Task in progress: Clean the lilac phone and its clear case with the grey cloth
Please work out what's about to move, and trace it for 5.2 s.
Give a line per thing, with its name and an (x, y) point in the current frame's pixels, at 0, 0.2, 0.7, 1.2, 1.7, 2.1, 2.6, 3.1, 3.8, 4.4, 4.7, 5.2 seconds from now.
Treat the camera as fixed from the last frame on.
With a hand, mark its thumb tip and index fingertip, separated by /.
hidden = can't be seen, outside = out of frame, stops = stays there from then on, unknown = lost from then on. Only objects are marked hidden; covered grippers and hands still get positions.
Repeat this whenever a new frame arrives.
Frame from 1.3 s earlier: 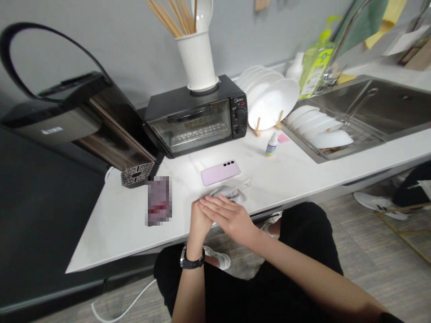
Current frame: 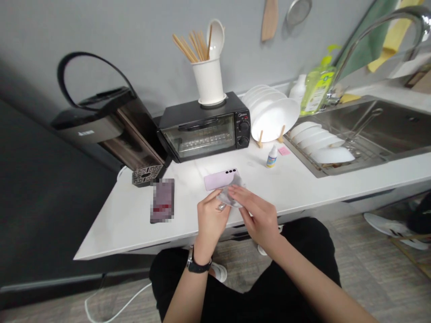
clear phone case: (230, 197) (230, 193) (225, 194) (223, 190) (225, 196) (232, 195) (234, 194) (228, 197) (229, 197) (224, 201) (230, 196) (229, 197)
grey cloth: (233, 193) (230, 188) (231, 188) (219, 188) (233, 193) (232, 192) (238, 193) (239, 192) (233, 192) (231, 193) (230, 196) (236, 192)
left hand: (232, 202)/(236, 199) (224, 201)/(230, 205) (224, 195)/(230, 190) (221, 196)/(225, 195) (224, 197)/(229, 198) (226, 200)/(232, 200) (226, 199)/(233, 197) (223, 202)/(229, 196) (223, 201)/(229, 196) (216, 205)/(225, 202) (221, 203)/(228, 204) (225, 201)/(230, 193)
right hand: (244, 207)/(233, 195) (236, 214)/(221, 202) (243, 202)/(231, 188) (230, 211)/(217, 199) (245, 205)/(235, 193) (240, 218)/(227, 207) (243, 211)/(234, 196) (245, 211)/(233, 199) (244, 212)/(233, 201) (236, 217)/(223, 205) (235, 213)/(223, 198) (248, 212)/(237, 201)

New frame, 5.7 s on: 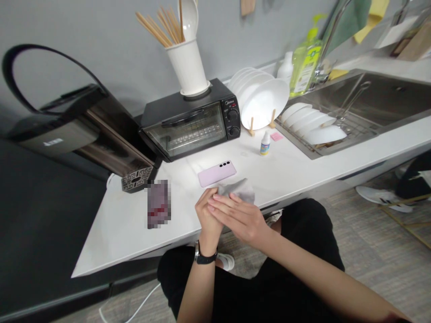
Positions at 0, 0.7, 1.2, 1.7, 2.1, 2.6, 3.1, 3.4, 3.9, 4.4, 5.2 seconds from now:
clear phone case: (228, 191) (224, 192) (226, 194) (225, 192) (216, 196) (224, 193) (229, 193) (223, 193) (225, 192) (234, 193) (238, 188)
grey cloth: (237, 191) (226, 194) (232, 191) (227, 193) (222, 194) (221, 192) (230, 194) (220, 197) (233, 192) (237, 190) (233, 187)
left hand: (220, 199)/(224, 193) (219, 201)/(227, 200) (220, 201)/(226, 196) (220, 202)/(224, 205) (213, 200)/(218, 201) (218, 203)/(221, 210) (221, 201)/(227, 196) (216, 204)/(221, 204) (223, 205)/(225, 197) (234, 197)/(237, 195) (240, 199)/(237, 179)
right hand: (228, 221)/(211, 213) (233, 214)/(216, 206) (244, 202)/(230, 193) (228, 217)/(211, 208) (234, 205)/(218, 194) (234, 206)/(218, 196) (235, 215)/(219, 206) (228, 214)/(210, 207) (227, 222)/(210, 216) (251, 205)/(241, 193) (240, 201)/(229, 188)

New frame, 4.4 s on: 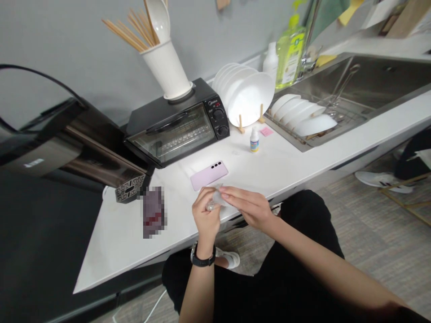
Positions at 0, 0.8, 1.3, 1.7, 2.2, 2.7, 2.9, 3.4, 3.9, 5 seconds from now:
clear phone case: (221, 196) (224, 191) (209, 198) (204, 201) (206, 199) (208, 198) (212, 196) stops
grey cloth: (222, 195) (221, 190) (226, 187) (230, 187) (199, 210) (217, 192) (201, 204) (200, 203) (223, 188) (227, 188)
left hand: (221, 201)/(224, 199) (228, 203)/(224, 182) (213, 200)/(205, 181) (213, 215)/(192, 189) (205, 217)/(190, 192) (212, 214)/(192, 188) (210, 214)/(194, 190) (207, 215)/(191, 190) (215, 213)/(196, 187) (215, 216)/(200, 188)
right hand: (238, 208)/(225, 198) (228, 204)/(216, 192) (228, 190)/(220, 182) (233, 188)/(225, 181) (203, 228)/(196, 208) (214, 209)/(209, 190) (207, 225)/(200, 208) (203, 221)/(197, 201) (221, 204)/(217, 185) (229, 204)/(221, 187)

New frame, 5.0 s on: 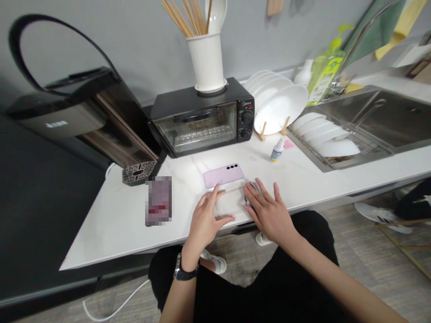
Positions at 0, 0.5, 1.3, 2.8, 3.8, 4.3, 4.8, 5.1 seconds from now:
lilac phone: (224, 175) (224, 175) (218, 175) (238, 196) stops
clear phone case: (236, 199) (236, 199) (234, 172) stops
grey cloth: (251, 192) (255, 191) (269, 181) (260, 188) (260, 191) (258, 186) (218, 204) (221, 209)
left hand: (233, 218)/(225, 187) (233, 216)/(228, 186) (213, 190)/(216, 175) (234, 212)/(229, 189) (222, 216)/(228, 200) (231, 216)/(226, 193) (223, 215)/(219, 191) (222, 216)/(218, 192)
right hand: (250, 209)/(244, 190) (259, 209)/(250, 194) (271, 191)/(261, 179) (262, 189)/(259, 193) (267, 196)/(255, 184) (259, 186)/(252, 180) (225, 223)/(220, 204) (229, 224)/(222, 203)

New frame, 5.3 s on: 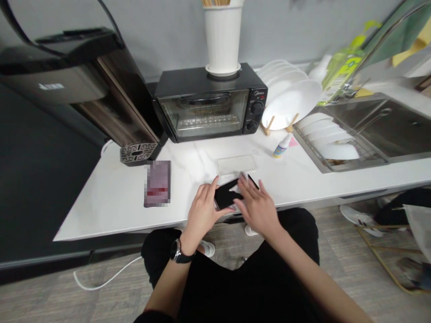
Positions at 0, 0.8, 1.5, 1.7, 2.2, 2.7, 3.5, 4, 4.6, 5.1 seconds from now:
lilac phone: (235, 190) (239, 193) (239, 192) (242, 191) (241, 190) (242, 192) (238, 189) (232, 187) (233, 183) (239, 177)
grey cloth: (241, 187) (236, 198) (250, 187) (228, 199) (225, 192) (254, 190) (225, 193) (256, 166) (248, 170) (229, 179)
left hand: (225, 205)/(223, 181) (230, 209)/(225, 183) (232, 207)/(229, 183) (230, 206)/(228, 182) (229, 205)/(228, 182) (233, 208)/(233, 188) (221, 205)/(227, 196) (221, 203)/(227, 193) (223, 200)/(227, 194) (225, 192)/(226, 186)
right hand: (234, 209)/(230, 189) (237, 214)/(230, 195) (242, 207)/(241, 187) (236, 214)/(233, 193) (237, 212)/(234, 190) (256, 208)/(250, 190) (244, 205)/(230, 195) (251, 193)/(239, 178) (253, 185)/(241, 178) (247, 187)/(234, 174)

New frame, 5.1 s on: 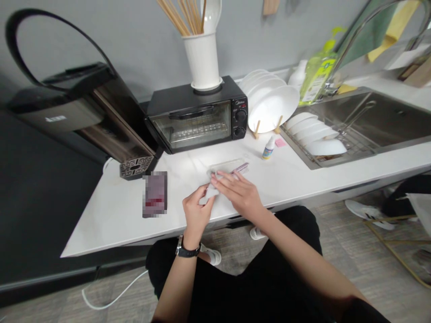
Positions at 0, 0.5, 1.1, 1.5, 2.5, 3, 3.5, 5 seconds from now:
lilac phone: (226, 181) (222, 181) (211, 187) (213, 186) (220, 184) (222, 180) hidden (227, 190)
grey cloth: (214, 184) (208, 187) (221, 180) (225, 184) (217, 180) (210, 184) (213, 188) (248, 176)
left hand: (214, 196)/(215, 190) (211, 195)/(213, 189) (209, 196)/(208, 191) (218, 189)/(215, 183) (227, 189)/(229, 189) (225, 189)/(227, 194) unknown
right hand: (233, 189)/(218, 178) (236, 185)/(217, 174) (230, 188)/(220, 176) (234, 190)/(228, 175) (231, 184)/(216, 177) (228, 183)/(213, 177) (233, 188)/(217, 181) (246, 195)/(232, 180)

